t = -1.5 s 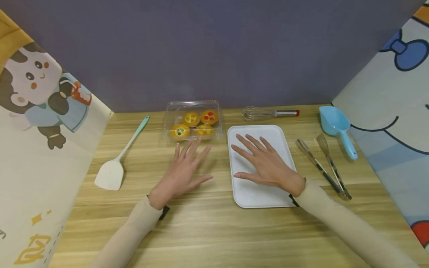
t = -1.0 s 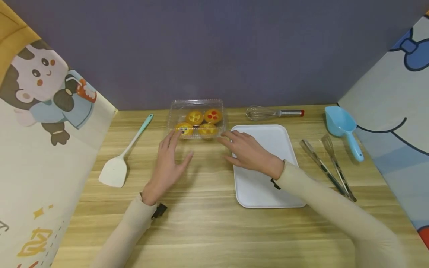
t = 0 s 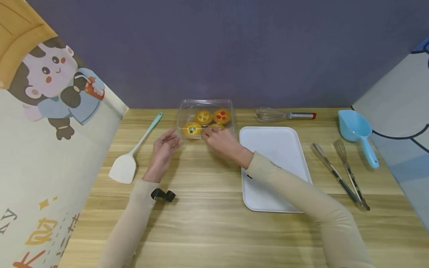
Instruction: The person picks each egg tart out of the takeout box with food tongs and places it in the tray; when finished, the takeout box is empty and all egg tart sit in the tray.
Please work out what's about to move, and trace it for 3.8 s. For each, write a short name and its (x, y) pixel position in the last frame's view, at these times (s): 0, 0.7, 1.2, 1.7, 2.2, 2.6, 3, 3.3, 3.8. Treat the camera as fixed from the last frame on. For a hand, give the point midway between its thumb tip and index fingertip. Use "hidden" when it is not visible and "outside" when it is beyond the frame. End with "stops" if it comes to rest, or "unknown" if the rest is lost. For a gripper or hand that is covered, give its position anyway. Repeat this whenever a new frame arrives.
clear plastic takeout box: (206, 121) (206, 120) (205, 121) (202, 121) (202, 121) (201, 120) (201, 120) (201, 123) (201, 129)
egg tart with blueberries: (192, 130) (192, 130) (192, 130) (189, 131) (190, 132) (189, 133) (189, 132) (190, 135) (188, 148)
egg tart with yellow fruit: (204, 118) (204, 118) (204, 118) (201, 119) (200, 119) (200, 119) (200, 119) (200, 122) (199, 133)
egg tart with yellow fruit: (217, 128) (217, 128) (217, 128) (215, 129) (213, 131) (212, 131) (213, 132) (214, 134) (213, 147)
egg tart with red fruit: (222, 116) (222, 116) (222, 116) (218, 117) (218, 116) (218, 117) (217, 117) (218, 119) (218, 131)
left hand: (176, 134) (177, 134) (177, 134) (175, 135) (174, 137) (173, 126) (174, 119) (174, 122) (173, 134)
right hand: (209, 135) (209, 136) (209, 136) (205, 134) (207, 128) (217, 118) (227, 110) (229, 108) (236, 104)

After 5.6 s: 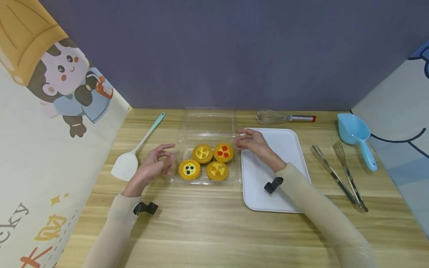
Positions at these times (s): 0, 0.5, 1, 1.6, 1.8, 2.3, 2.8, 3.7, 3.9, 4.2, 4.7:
metal food tongs: (343, 176) (343, 176) (343, 176) (343, 176) (343, 176) (338, 172) (337, 171) (299, 145) (288, 143) (273, 142) (254, 145)
right hand: (237, 136) (251, 142) (295, 147) (343, 162) (348, 165) (345, 169) (343, 168) (307, 153) (295, 150) (279, 148) (252, 148)

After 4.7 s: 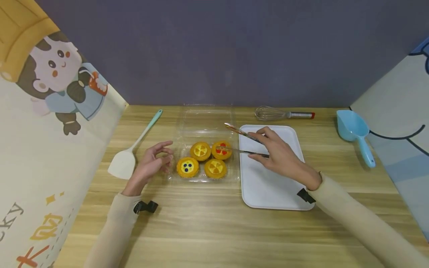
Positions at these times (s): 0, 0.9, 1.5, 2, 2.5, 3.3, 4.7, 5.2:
metal food tongs: (253, 144) (216, 148) (210, 146) (207, 146) (207, 149) (212, 147) (283, 132) (281, 134)
egg tart with blueberries: (188, 167) (188, 167) (188, 167) (187, 168) (185, 167) (186, 160) (251, 131) (251, 134)
right hand: (251, 146) (213, 153) (207, 152) (203, 151) (203, 151) (211, 149) (277, 131) (276, 133)

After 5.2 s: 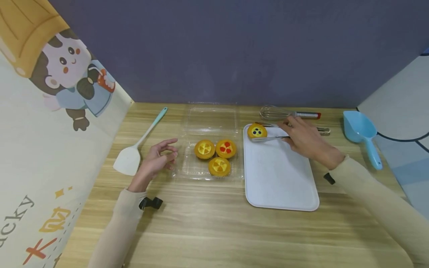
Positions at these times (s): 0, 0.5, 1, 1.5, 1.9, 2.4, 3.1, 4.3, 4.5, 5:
metal food tongs: (289, 132) (288, 132) (288, 132) (288, 131) (268, 131) (236, 141) (231, 145) (223, 148) stops
right hand: (283, 132) (282, 131) (282, 132) (280, 131) (260, 132) (230, 144) (225, 148) (218, 149) stops

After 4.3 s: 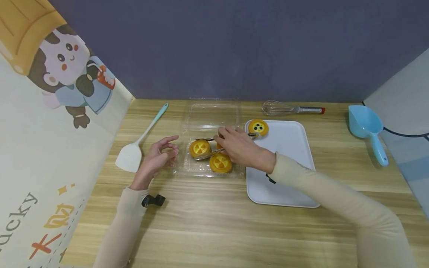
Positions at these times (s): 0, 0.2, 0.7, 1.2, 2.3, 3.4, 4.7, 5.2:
metal food tongs: (225, 144) (224, 145) (224, 145) (227, 143) (308, 127) (320, 136) (320, 135) (310, 131)
egg tart with yellow fruit: (200, 149) (199, 149) (199, 149) (200, 146) (276, 118) (290, 128) stops
right hand: (219, 146) (219, 145) (219, 146) (222, 145) (302, 126) (316, 135) (316, 133) (298, 131)

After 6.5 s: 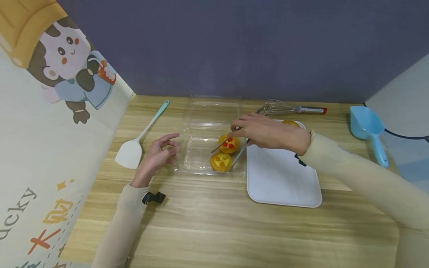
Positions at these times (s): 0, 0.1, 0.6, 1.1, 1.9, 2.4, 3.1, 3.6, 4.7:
metal food tongs: (241, 136) (241, 136) (240, 134) (237, 135) (230, 143) (230, 143) (230, 145) (233, 144) (300, 137)
egg tart with yellow fruit: (221, 162) (221, 162) (221, 162) (218, 161) (202, 154) (201, 155) (201, 154) (203, 151) (261, 131)
right hand: (241, 143) (240, 143) (240, 140) (237, 141) (225, 147) (224, 148) (225, 148) (228, 148) (292, 137)

